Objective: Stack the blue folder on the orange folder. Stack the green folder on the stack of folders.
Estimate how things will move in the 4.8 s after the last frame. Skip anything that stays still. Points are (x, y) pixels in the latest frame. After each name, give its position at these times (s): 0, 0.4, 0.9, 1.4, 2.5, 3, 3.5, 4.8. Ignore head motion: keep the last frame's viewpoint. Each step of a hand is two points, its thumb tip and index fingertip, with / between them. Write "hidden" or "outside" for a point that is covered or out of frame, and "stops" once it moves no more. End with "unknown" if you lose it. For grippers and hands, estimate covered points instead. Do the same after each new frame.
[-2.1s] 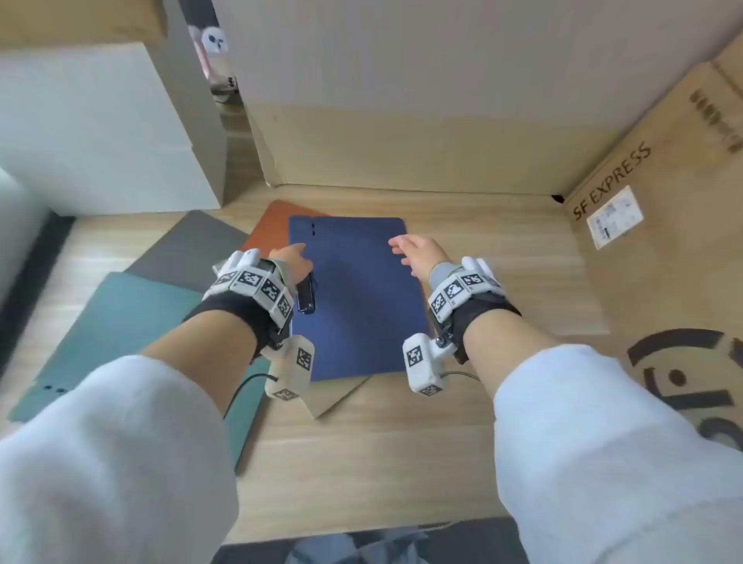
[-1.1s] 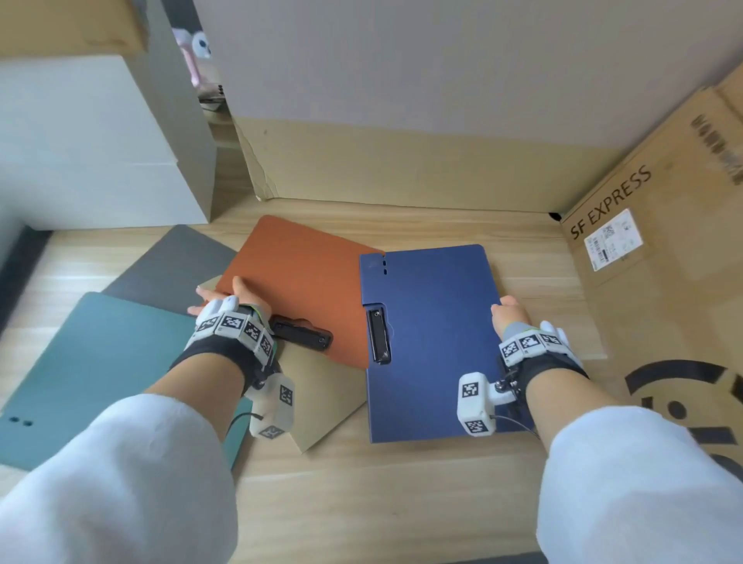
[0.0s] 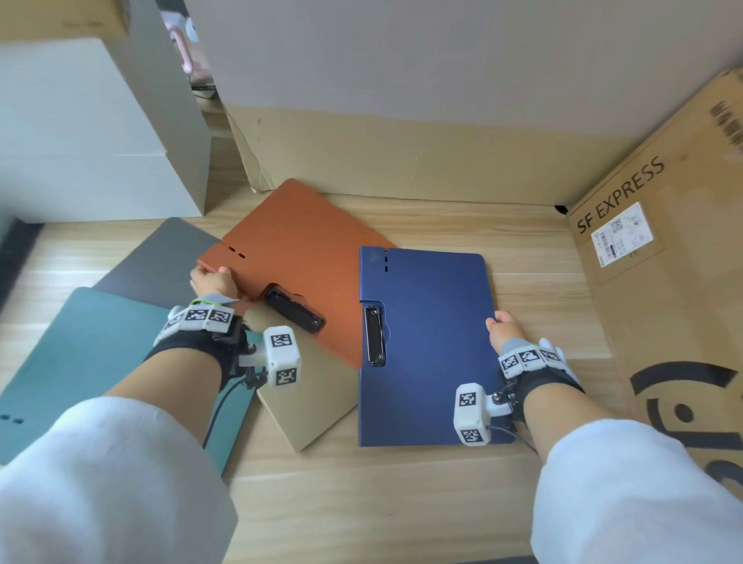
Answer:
orange folder: (308, 265) (265, 273) (303, 283) (351, 322) (426, 357) stops
green folder: (110, 367) (110, 367) (110, 367) (110, 367) (110, 367) (110, 367) (111, 388) (248, 345)
left hand: (221, 271)/(220, 267) (155, 219)/(153, 210) (222, 190)/(222, 186) (286, 224)/(283, 224) (360, 301)/(359, 280) (273, 309)/(268, 301) (248, 332)/(249, 334) (167, 318)/(155, 309)
right hand: (492, 321)/(494, 314) (510, 325)/(512, 317) (506, 330)/(510, 319) (498, 335)/(492, 322) (483, 329)/(489, 331) (488, 324)/(493, 336) (486, 329)/(494, 334) (486, 334)/(496, 332)

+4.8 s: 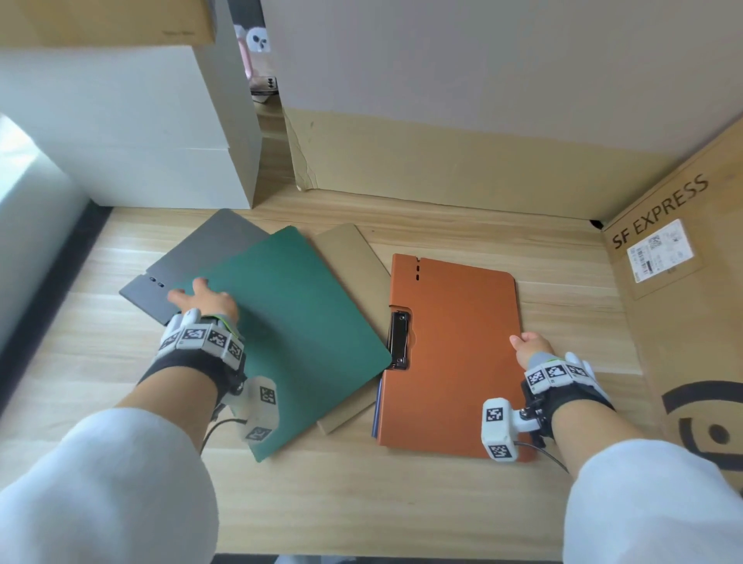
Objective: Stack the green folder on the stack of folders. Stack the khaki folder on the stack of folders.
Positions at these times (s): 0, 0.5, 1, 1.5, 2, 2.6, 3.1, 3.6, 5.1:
green folder: (284, 331) (291, 318) (293, 283) (427, 352) (450, 358) stops
khaki folder: (358, 279) (358, 279) (358, 279) (358, 279) (358, 279) (358, 279) (358, 279) (344, 315) (434, 344)
left hand: (217, 298)/(206, 289) (231, 319)/(218, 321) (234, 252)/(215, 253) (377, 308)/(367, 305) (396, 327)/(383, 323) (402, 323)/(387, 318) (400, 313)/(387, 311) (293, 325)/(280, 324) (383, 307)/(363, 299)
right hand: (515, 339)/(524, 339) (515, 340)/(523, 340) (517, 337)/(521, 344) (513, 333)/(515, 339) (506, 338)/(514, 336) (516, 332)/(519, 328) (514, 337)/(519, 348) (519, 345)/(522, 341) (489, 337)/(483, 336)

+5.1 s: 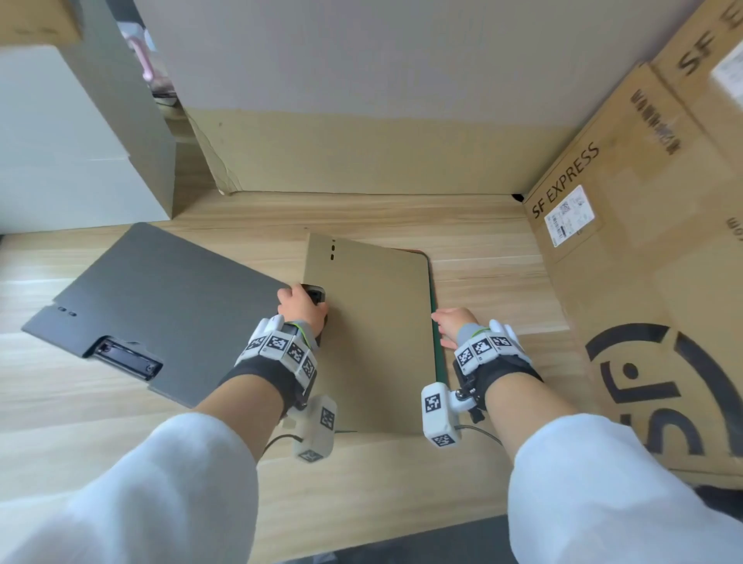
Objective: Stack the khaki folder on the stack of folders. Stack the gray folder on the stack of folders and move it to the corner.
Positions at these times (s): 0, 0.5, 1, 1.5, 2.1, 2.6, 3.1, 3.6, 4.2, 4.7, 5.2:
gray folder: (163, 312) (163, 312) (163, 312) (163, 312) (125, 320) (141, 332) (153, 316) (308, 335) (376, 329) (377, 328) (373, 322)
left hand: (321, 303)/(301, 298) (320, 306)/(305, 299) (318, 305)/(304, 295) (188, 331)/(166, 308) (168, 364)/(168, 322) (134, 348)/(97, 333) (129, 318)/(92, 292) (276, 308)/(251, 263) (325, 317)/(302, 268) (335, 296)/(296, 276) (342, 300)/(320, 310)
right hand: (430, 317)/(425, 317) (429, 311)/(426, 313) (423, 313)/(431, 320) (427, 322)/(441, 318) (429, 323)/(441, 312) (430, 324)/(441, 311) (430, 324)/(440, 312) (423, 309)/(431, 322) (424, 306)/(432, 321) (416, 297)/(426, 314) (418, 309)/(422, 306)

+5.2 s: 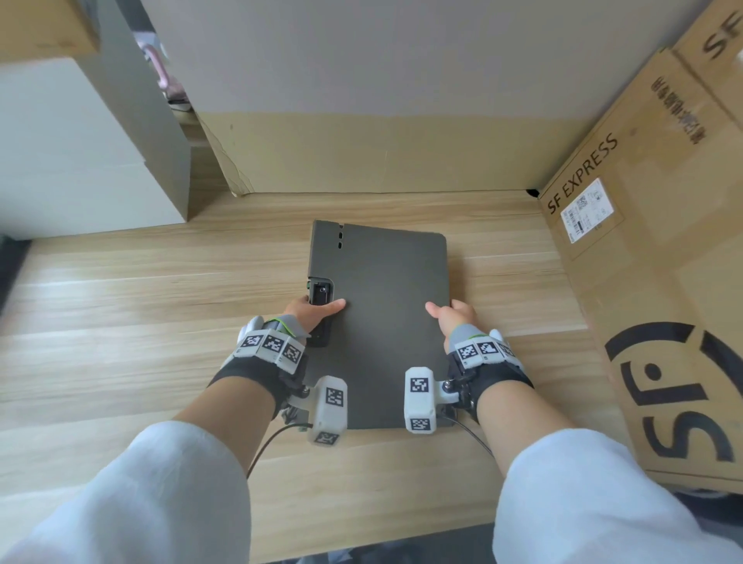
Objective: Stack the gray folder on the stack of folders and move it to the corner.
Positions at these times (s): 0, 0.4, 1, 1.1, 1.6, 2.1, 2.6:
blue folder: hidden (296, 102) (300, 119) (305, 105) hidden hidden hidden
orange folder: hidden (323, 112) (307, 127) (312, 114) hidden hidden hidden
green folder: hidden hidden (307, 135) (313, 121) hidden hidden hidden
khaki folder: hidden hidden (310, 142) (315, 127) hidden hidden hidden
gray folder: (380, 322) (344, 222) (325, 223) (327, 217) (376, 285) (493, 258) (503, 249)
left hand: (352, 300)/(331, 310) (297, 244)/(279, 235) (286, 256)/(260, 234) (287, 248)/(262, 227) (345, 275)/(321, 286) (472, 252)/(441, 268) (498, 237)/(454, 262)
right hand: (429, 308)/(433, 306) (406, 242)/(407, 217) (374, 250)/(398, 229) (376, 245)/(396, 226) (421, 276)/(453, 275) (536, 252)/(562, 253) (544, 243)/(563, 243)

